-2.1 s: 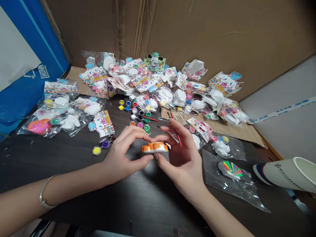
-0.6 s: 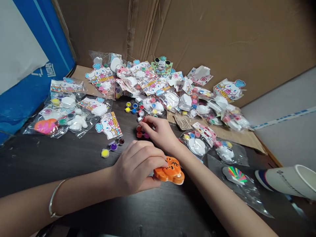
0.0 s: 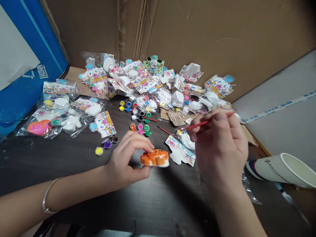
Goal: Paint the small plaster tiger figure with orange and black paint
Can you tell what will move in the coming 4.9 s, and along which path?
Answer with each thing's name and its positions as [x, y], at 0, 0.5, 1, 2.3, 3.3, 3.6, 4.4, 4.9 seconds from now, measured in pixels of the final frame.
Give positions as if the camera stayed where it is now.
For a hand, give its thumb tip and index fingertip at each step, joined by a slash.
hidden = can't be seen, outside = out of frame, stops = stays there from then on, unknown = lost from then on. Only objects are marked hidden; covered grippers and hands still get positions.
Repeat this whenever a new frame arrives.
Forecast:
orange plaster tiger figure: [155, 159] [152, 150] [153, 150] [151, 147] stops
thin red paintbrush: [207, 122] [196, 145] [196, 147] [176, 149] [189, 146] [196, 142] [194, 144] [198, 143]
left hand: [150, 158]/[154, 157] [147, 150]/[152, 147] [147, 150]/[152, 147] [145, 147]/[149, 146] [143, 146]/[148, 145] [144, 146]/[148, 145] [145, 148]/[149, 145] [143, 149]/[147, 143]
right hand: [210, 110]/[205, 121] [199, 140]/[193, 147] [193, 142]/[187, 148] [169, 148]/[168, 154] [184, 146]/[178, 150] [188, 142]/[181, 147] [194, 143]/[184, 147] [196, 142]/[187, 146]

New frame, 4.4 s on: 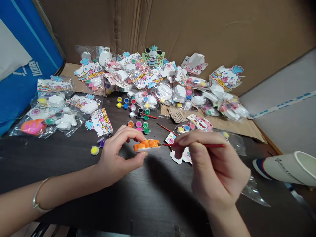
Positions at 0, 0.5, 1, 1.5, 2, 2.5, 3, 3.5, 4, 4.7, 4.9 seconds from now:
orange plaster tiger figure: [147, 145] [147, 145] [149, 148] [151, 152] [151, 152] [150, 151] [153, 161] [152, 177] [145, 152] stops
thin red paintbrush: [193, 145] [198, 145] [186, 144] [197, 139] [191, 147] [185, 148] [197, 128] [195, 140] [193, 152] [182, 155] [185, 151]
left hand: [141, 148]/[144, 145] [139, 149]/[143, 143] [144, 152]/[144, 143] [153, 152]/[152, 147] [150, 153]/[153, 149] [150, 151]/[154, 148] [151, 161]/[152, 156] [149, 177]/[153, 166] [144, 151]/[150, 149] stops
right hand: [193, 144]/[181, 149] [195, 143]/[184, 148] [188, 141]/[178, 150] [197, 138]/[185, 145] [192, 142]/[179, 151] [188, 143]/[175, 151] [188, 121]/[180, 131] [129, 120]/[128, 126] [203, 151]/[187, 150] [184, 156]/[170, 155] [188, 156]/[175, 156]

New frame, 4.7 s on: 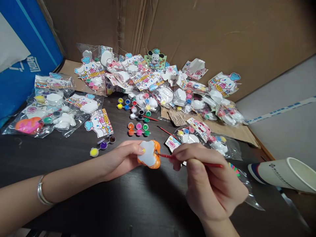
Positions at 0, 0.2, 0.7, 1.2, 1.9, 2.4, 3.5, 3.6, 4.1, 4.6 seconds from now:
orange plaster tiger figure: [149, 154] [149, 154] [149, 156] [150, 159] [152, 162] [150, 158] [150, 163] [150, 162] [149, 146] [139, 147]
thin red paintbrush: [190, 161] [194, 157] [192, 162] [193, 155] [196, 149] [201, 154] [181, 147] [167, 156] [164, 156] [153, 150]
left hand: [149, 154]/[154, 152] [149, 153]/[154, 151] [149, 154]/[155, 154] [149, 156]/[154, 155] [152, 162]/[153, 157] [153, 165]/[150, 152] [147, 168]/[151, 163] [146, 165]/[150, 162] [148, 158]/[152, 160] [142, 169]/[151, 154]
right hand: [191, 161]/[178, 161] [195, 161]/[184, 162] [194, 157]/[181, 158] [200, 154]/[187, 158] [201, 146]/[191, 154] [203, 145]/[193, 157] [192, 144]/[184, 158] [182, 144]/[179, 161] [158, 148]/[157, 144] [172, 143]/[168, 138]

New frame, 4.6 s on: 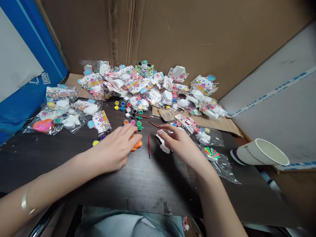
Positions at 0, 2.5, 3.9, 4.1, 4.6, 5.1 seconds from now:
thin red paintbrush: [149, 146] [149, 146] [149, 146] [149, 146] [154, 144] [161, 142]

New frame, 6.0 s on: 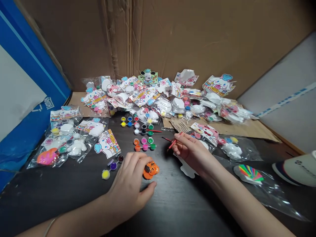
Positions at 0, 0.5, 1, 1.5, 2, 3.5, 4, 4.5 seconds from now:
orange plaster tiger figure: [150, 170] [153, 172] [154, 171] [152, 169] [151, 169] [149, 160] [150, 166] [150, 166]
thin red paintbrush: [173, 144] [173, 147] [173, 147] [172, 148] [172, 148] [182, 143] stops
left hand: [147, 177]/[154, 165] [146, 181]/[156, 168] [149, 185]/[158, 169] [149, 183]/[155, 159] [148, 180]/[150, 152] [148, 152]/[156, 158] [151, 175]/[145, 144] [150, 176]/[144, 144]
right hand: [172, 134]/[176, 141] [172, 138]/[178, 143] [170, 139]/[177, 143] [169, 141]/[176, 145] [171, 141]/[177, 144] [182, 137]/[187, 141] stops

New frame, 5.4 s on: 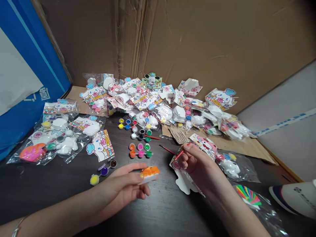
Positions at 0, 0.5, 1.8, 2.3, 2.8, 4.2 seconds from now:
orange plaster tiger figure: [150, 174] [143, 170] [146, 172] [144, 174] [145, 178] [144, 178]
thin red paintbrush: [181, 153] [178, 151] outside outside outside hidden
left hand: [146, 175]/[149, 166] [133, 159]/[148, 168] [138, 161]/[149, 169] [139, 164]/[150, 171] [144, 165]/[150, 175] [143, 164]/[149, 176]
right hand: [182, 144]/[184, 151] [180, 141]/[183, 150] outside outside [249, 132]/[249, 129] [155, 133]/[152, 139]

